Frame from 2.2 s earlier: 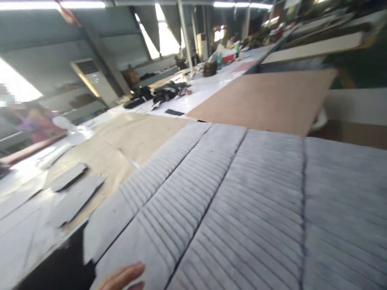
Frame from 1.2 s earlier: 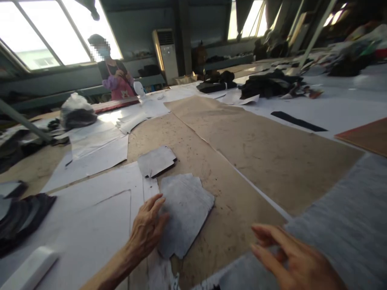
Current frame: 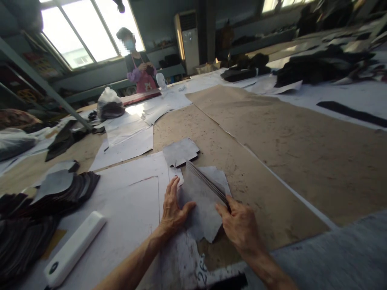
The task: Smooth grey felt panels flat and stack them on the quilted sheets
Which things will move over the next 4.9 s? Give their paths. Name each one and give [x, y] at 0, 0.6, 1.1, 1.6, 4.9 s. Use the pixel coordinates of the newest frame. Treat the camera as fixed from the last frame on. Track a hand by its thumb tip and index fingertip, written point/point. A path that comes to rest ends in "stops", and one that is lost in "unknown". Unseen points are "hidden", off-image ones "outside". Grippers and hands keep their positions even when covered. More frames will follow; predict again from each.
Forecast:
stack of grey felt panels: [207, 196] [188, 216] [182, 221] [183, 225] [159, 226]
left hand: [193, 199]/[181, 179] [172, 206]/[173, 206] [164, 208]/[168, 199] [161, 214]/[167, 202] [146, 204]/[150, 202]
right hand: [220, 202]/[217, 201] [206, 207]/[206, 202] [196, 204]/[198, 200] [194, 210]/[196, 207] unknown

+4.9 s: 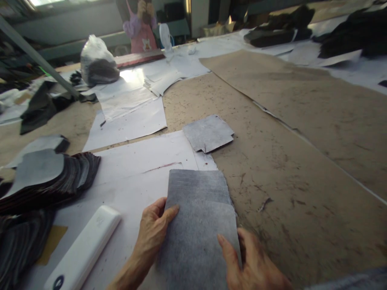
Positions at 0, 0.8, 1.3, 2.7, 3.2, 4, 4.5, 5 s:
stack of grey felt panels: [198, 232] [199, 229] [200, 232] [200, 222] [198, 218] [198, 222] [199, 217] [197, 224]
left hand: [180, 205]/[180, 199] [176, 200]/[175, 195] [174, 211]/[171, 202] [168, 202]/[169, 190] [171, 194]/[166, 184] [178, 184]/[175, 175] unknown

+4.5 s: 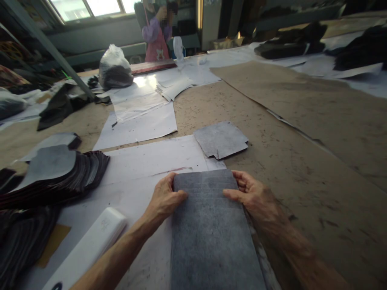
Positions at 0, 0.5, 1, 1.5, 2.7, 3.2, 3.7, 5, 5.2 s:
stack of grey felt panels: [212, 230] [210, 239] [209, 237] [204, 228] [204, 223] [202, 222] [204, 225] [204, 230] [203, 232]
right hand: [225, 194]/[223, 178] [227, 203]/[227, 199] [225, 205]/[225, 201] [226, 199]/[226, 176] [221, 179]/[224, 184] [222, 180]/[227, 186] [225, 190]/[226, 186] [228, 200]/[234, 205] [229, 202]/[230, 196]

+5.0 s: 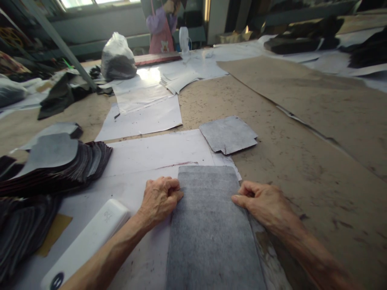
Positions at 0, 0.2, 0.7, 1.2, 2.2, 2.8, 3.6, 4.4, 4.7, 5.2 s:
stack of grey felt panels: [212, 226] [210, 229] [212, 231] [212, 232] [211, 235] [211, 236] [210, 230] stops
left hand: [178, 192]/[176, 198] [178, 195]/[176, 187] [181, 207]/[177, 204] [179, 205]/[170, 214] [179, 209]/[170, 215] [180, 223]/[175, 218] [177, 217]/[173, 220] [182, 199]/[183, 191] [182, 200]/[175, 206] [179, 201]/[174, 210]
right hand: [237, 196]/[243, 203] [238, 199]/[240, 193] [237, 211]/[241, 210] [238, 211]/[249, 223] [241, 218]/[252, 228] [242, 234]/[249, 232] [248, 229]/[254, 231] [238, 205]/[236, 198] [238, 204]/[248, 217] [240, 207]/[248, 219]

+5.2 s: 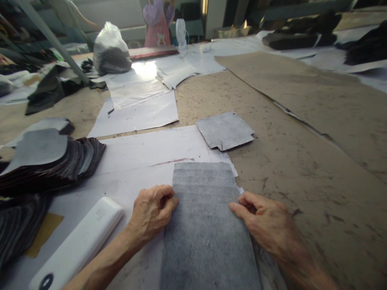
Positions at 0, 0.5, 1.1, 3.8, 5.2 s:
left hand: [175, 198]/[170, 207] [172, 198]/[170, 196] [179, 176]/[176, 167] unknown
right hand: [235, 203]/[244, 215] [236, 204]/[244, 205] [227, 176]/[223, 167] unknown

